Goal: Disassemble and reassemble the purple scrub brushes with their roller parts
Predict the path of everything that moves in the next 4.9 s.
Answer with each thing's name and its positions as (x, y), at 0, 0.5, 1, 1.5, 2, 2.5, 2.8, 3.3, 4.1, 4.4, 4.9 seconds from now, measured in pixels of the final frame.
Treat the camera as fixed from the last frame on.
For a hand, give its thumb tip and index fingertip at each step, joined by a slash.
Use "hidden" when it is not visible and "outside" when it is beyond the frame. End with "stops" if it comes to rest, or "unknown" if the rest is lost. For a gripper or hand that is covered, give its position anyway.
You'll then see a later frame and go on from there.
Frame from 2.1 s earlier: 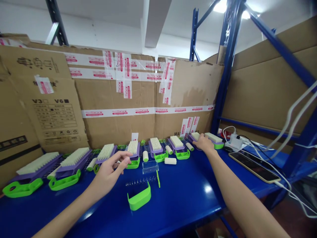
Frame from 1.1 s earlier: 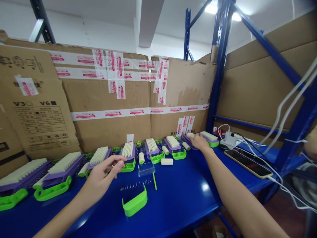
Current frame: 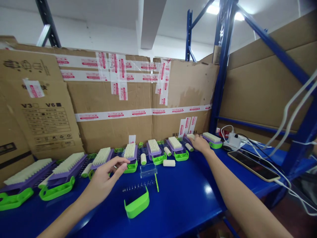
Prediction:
clear plastic cover: (148, 171) (148, 171) (148, 171) (148, 171) (148, 171) (145, 174) (145, 174) (145, 169) (154, 147) (162, 142) (179, 130)
left hand: (126, 165)/(128, 164) (128, 167)/(129, 166) (129, 170)/(131, 169) (132, 174)/(134, 174) (136, 180)/(135, 182) (137, 190)/(133, 190) (137, 189)/(132, 190) (137, 188)/(133, 189) (137, 184)/(133, 187) stops
right hand: (190, 137)/(195, 137) (188, 136)/(192, 135) (174, 138)/(177, 137) (145, 169)/(144, 161) (142, 180)/(142, 172) (145, 177)/(142, 173) (147, 174)/(141, 173) (146, 169)/(141, 168) (158, 147)/(153, 145) (165, 141)/(159, 138) (180, 132)/(176, 127)

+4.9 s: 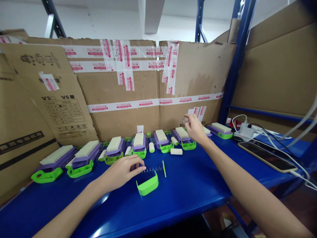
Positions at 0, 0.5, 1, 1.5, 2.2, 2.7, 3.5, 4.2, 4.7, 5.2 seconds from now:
clear plastic cover: (186, 120) (210, 120) (193, 120) (155, 158) stops
metal coil spring: (149, 170) (149, 170) (149, 170) (149, 171) (146, 149) (150, 157) hidden hidden hidden hidden
flat green plastic plate: (164, 169) (164, 169) (164, 169) (164, 169) (151, 134) (158, 148) (203, 103) hidden hidden hidden
left hand: (146, 167)/(143, 169) (146, 167)/(143, 170) (146, 167)/(143, 170) (147, 174)/(145, 173) (139, 153)/(140, 154) (146, 160)/(148, 160) (143, 159)/(146, 153) stops
right hand: (187, 122)/(183, 116) (211, 120)/(208, 117) (195, 119)/(191, 117) (154, 157)/(151, 158) (158, 143)/(154, 142) (147, 162)/(148, 156) (203, 116)/(204, 112) (208, 129)/(213, 127) unknown

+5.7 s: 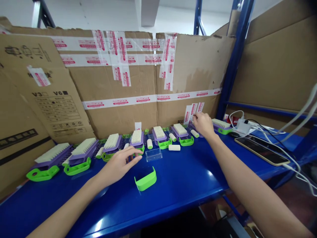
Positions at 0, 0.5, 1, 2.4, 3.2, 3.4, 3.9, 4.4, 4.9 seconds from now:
left hand: (141, 156)/(143, 155) (142, 159)/(143, 161) stops
right hand: (194, 117)/(193, 117) (152, 154)/(149, 149) (156, 157)/(148, 154) (209, 126)/(209, 125) (210, 124)/(208, 123) (211, 121)/(208, 121) (175, 130)/(177, 133) (173, 150)/(174, 146) (171, 146)/(174, 144)

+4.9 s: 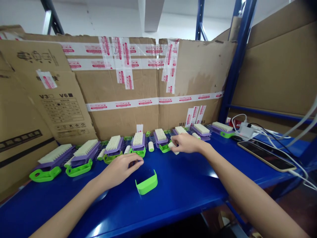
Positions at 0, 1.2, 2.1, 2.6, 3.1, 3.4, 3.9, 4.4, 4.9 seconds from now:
white roller block: (173, 148) (205, 117) hidden hidden hidden hidden hidden hidden (214, 134)
right hand: (172, 149)/(176, 147) (203, 114)/(206, 118) unknown

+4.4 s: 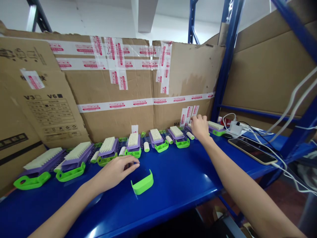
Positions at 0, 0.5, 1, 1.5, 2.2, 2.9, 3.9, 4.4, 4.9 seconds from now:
green U-shaped plastic handle: (143, 184) (143, 184) (143, 184) (141, 183) (145, 162) (177, 124) (203, 140) stops
left hand: (139, 164)/(139, 165) (138, 163)/(138, 164) (137, 163)/(138, 164) (137, 163)/(138, 165) (138, 158)/(139, 159) (137, 159)/(139, 146) (138, 161)/(141, 150) (138, 162)/(142, 152) (138, 162)/(142, 154)
right hand: (193, 121)/(192, 120) (153, 147)/(156, 146) (140, 180)/(148, 167) (139, 193)/(147, 174) (143, 166)/(151, 157) (178, 126)/(181, 128) (207, 143)/(205, 140) (202, 140)/(202, 136) (204, 138)/(203, 135)

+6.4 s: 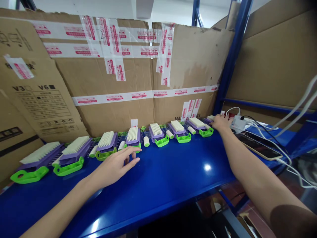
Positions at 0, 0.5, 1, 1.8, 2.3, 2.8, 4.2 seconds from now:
purple scrub brush with green end: (213, 120) (214, 119) (209, 103) (135, 144) (135, 147) (136, 155) (135, 154)
left hand: (138, 158)/(141, 151) (138, 158)/(141, 152) (139, 158)/(141, 152) (135, 155)/(139, 144) (134, 153)/(132, 142) (136, 155)/(134, 141) (142, 160)/(143, 148)
right hand: (210, 123)/(218, 117) (212, 119)/(219, 114) (204, 107)/(214, 99) (143, 157)/(141, 132) (144, 154)/(140, 135) (143, 154)/(142, 146) (143, 156)/(140, 130)

